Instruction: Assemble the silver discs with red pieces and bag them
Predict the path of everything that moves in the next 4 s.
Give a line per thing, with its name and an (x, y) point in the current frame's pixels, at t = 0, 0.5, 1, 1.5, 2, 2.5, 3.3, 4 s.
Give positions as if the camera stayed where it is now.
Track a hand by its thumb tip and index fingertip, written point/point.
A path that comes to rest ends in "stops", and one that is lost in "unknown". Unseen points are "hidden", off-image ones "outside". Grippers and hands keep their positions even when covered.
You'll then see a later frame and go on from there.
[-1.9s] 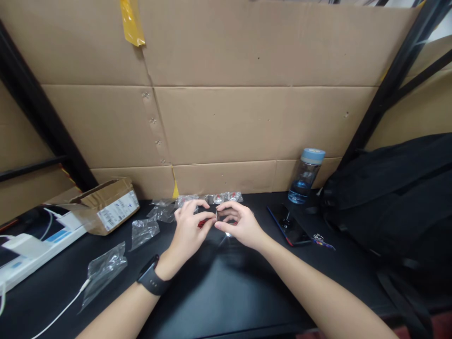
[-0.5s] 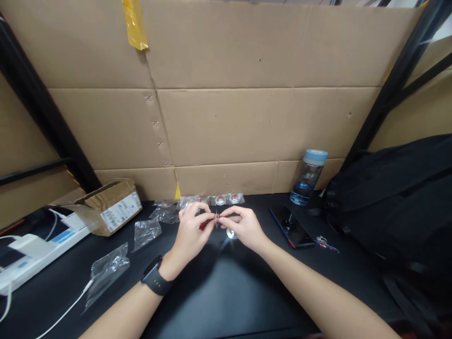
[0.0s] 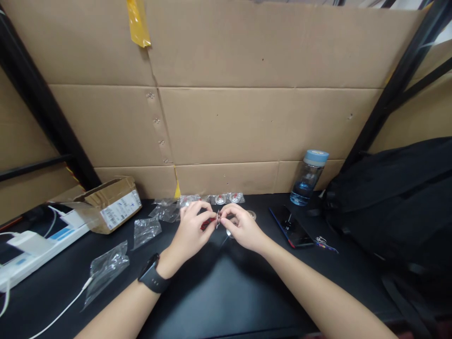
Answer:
silver disc: (218, 219) (219, 220) (214, 227) (213, 229) (211, 233) stops
small red piece: (216, 219) (217, 220) (215, 224) (213, 226) stops
left hand: (214, 218)/(217, 218) (219, 227)/(224, 214) (220, 226)/(222, 225) (212, 224)/(213, 228) (202, 226)/(214, 220) (201, 224)/(208, 224) (201, 224)/(204, 229) (204, 217)/(203, 222)
right hand: (222, 219)/(223, 221) (224, 222)/(223, 223) (224, 224)/(224, 224) (226, 236)/(222, 230) (230, 238)/(224, 235) (242, 226)/(239, 218) (248, 217)/(241, 209) (248, 218)/(241, 207)

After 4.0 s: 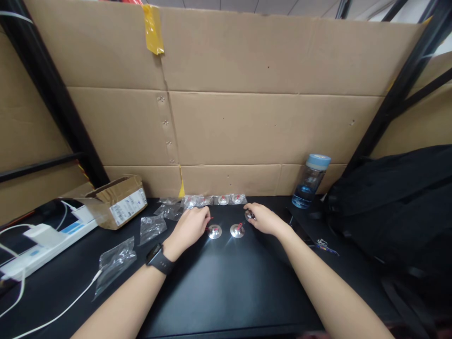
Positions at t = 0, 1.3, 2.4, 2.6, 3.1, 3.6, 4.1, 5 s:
silver disc: (249, 215) (223, 217) stops
small red piece: (210, 218) (220, 217) stops
left hand: (208, 217)/(207, 221) (220, 215)/(221, 219) (219, 218)/(221, 219) stops
right hand: (251, 219)/(244, 209) (221, 228)/(223, 212) stops

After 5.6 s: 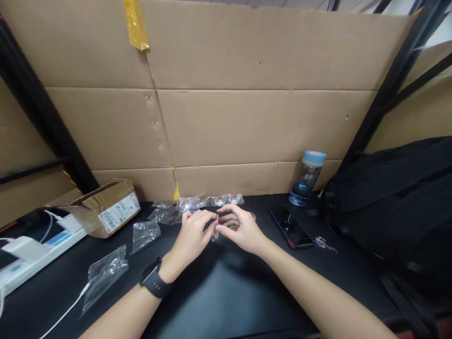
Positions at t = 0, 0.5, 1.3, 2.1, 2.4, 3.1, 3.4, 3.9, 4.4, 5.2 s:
silver disc with red piece: (232, 232) (232, 232) (232, 232) (232, 234) (233, 234) (235, 232) (224, 220) (226, 217) (223, 218) (222, 223)
silver disc: (218, 219) (219, 219) (220, 224) (219, 237) (221, 242) (216, 228) (218, 226) (213, 215) (215, 219) (219, 224)
small red piece: (216, 219) (217, 219) hidden (220, 233) (222, 237) (217, 227) (214, 222) (210, 214) (213, 217) (217, 223)
left hand: (215, 222)/(217, 224) (216, 219)/(217, 221) (221, 230)/(224, 233) (220, 233)/(224, 233) (223, 237)/(226, 238) (215, 227)/(217, 229) (214, 224)/(217, 225) (209, 214)/(210, 215) (211, 218)/(212, 218) (216, 222)/(217, 221)
right hand: (217, 229)/(219, 213) (223, 220)/(221, 220) (225, 225)/(223, 227) (232, 233)/(229, 231) (235, 232)/(230, 235) (239, 227)/(234, 230) (232, 219)/(224, 218) (233, 217)/(227, 213) (228, 218)/(235, 221) (225, 225)/(221, 218)

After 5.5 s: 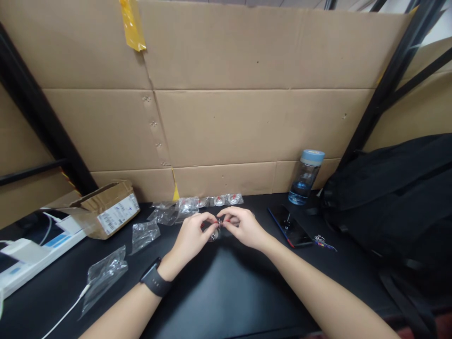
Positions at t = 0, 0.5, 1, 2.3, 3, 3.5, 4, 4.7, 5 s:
small red piece: (216, 223) (216, 222) (216, 220) (223, 222) (215, 216) stops
small clear plastic bag: (165, 217) (165, 217) (165, 217) (165, 217) (165, 217) (165, 217) (165, 217) (162, 214) (172, 199)
left hand: (216, 224)/(217, 224) (215, 222)/(216, 221) (215, 221)/(216, 220) (224, 230)/(227, 219) (220, 221)/(219, 212) (212, 215)/(216, 212) (194, 218)/(190, 214) (184, 215)/(174, 210) (175, 205)/(170, 190)
right hand: (225, 223)/(218, 218) (225, 225)/(215, 217) (221, 222)/(215, 216) (228, 216)/(226, 212) (223, 224)/(219, 207) (221, 226)/(217, 210) stops

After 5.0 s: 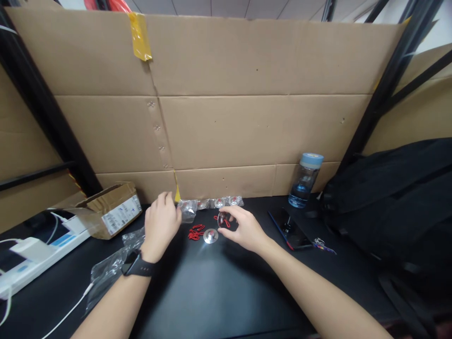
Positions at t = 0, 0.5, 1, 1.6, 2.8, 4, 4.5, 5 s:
silver disc with red piece: (221, 220) (221, 219) (226, 216) (225, 216) (223, 219) (234, 228) stops
silver disc: (220, 220) (220, 219) (224, 216) (223, 216) (222, 219) (233, 228) stops
small clear plastic bag: (174, 201) (197, 203) (222, 226) (226, 238) (215, 230) (216, 220) stops
left hand: (177, 206)/(172, 192) (193, 207)/(196, 199) (222, 238)/(226, 239) (224, 246)/(224, 248) (212, 229)/(217, 230) (223, 247)/(227, 231) (224, 246)/(228, 234) (221, 246)/(228, 237)
right hand: (221, 231)/(219, 212) (222, 228)/(220, 210) (223, 225)/(222, 208) (224, 226)/(223, 209) (222, 229)/(220, 210) (232, 237)/(230, 229) stops

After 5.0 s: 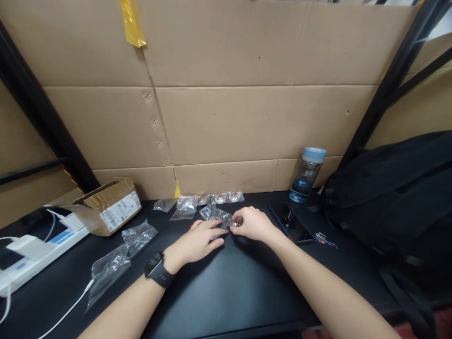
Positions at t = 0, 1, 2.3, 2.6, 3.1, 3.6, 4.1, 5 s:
silver disc with red piece: (237, 221) (236, 220) (236, 215) (234, 222) (235, 224) (234, 226) (232, 226) (227, 219)
silver disc: (236, 221) (235, 220) (234, 215) (233, 222) (234, 223) (232, 226) (230, 226) (225, 219)
left hand: (223, 242)/(229, 233) (216, 227)/(222, 230) (223, 234)/(227, 236) (225, 237)/(230, 232) (225, 242)/(230, 232) stops

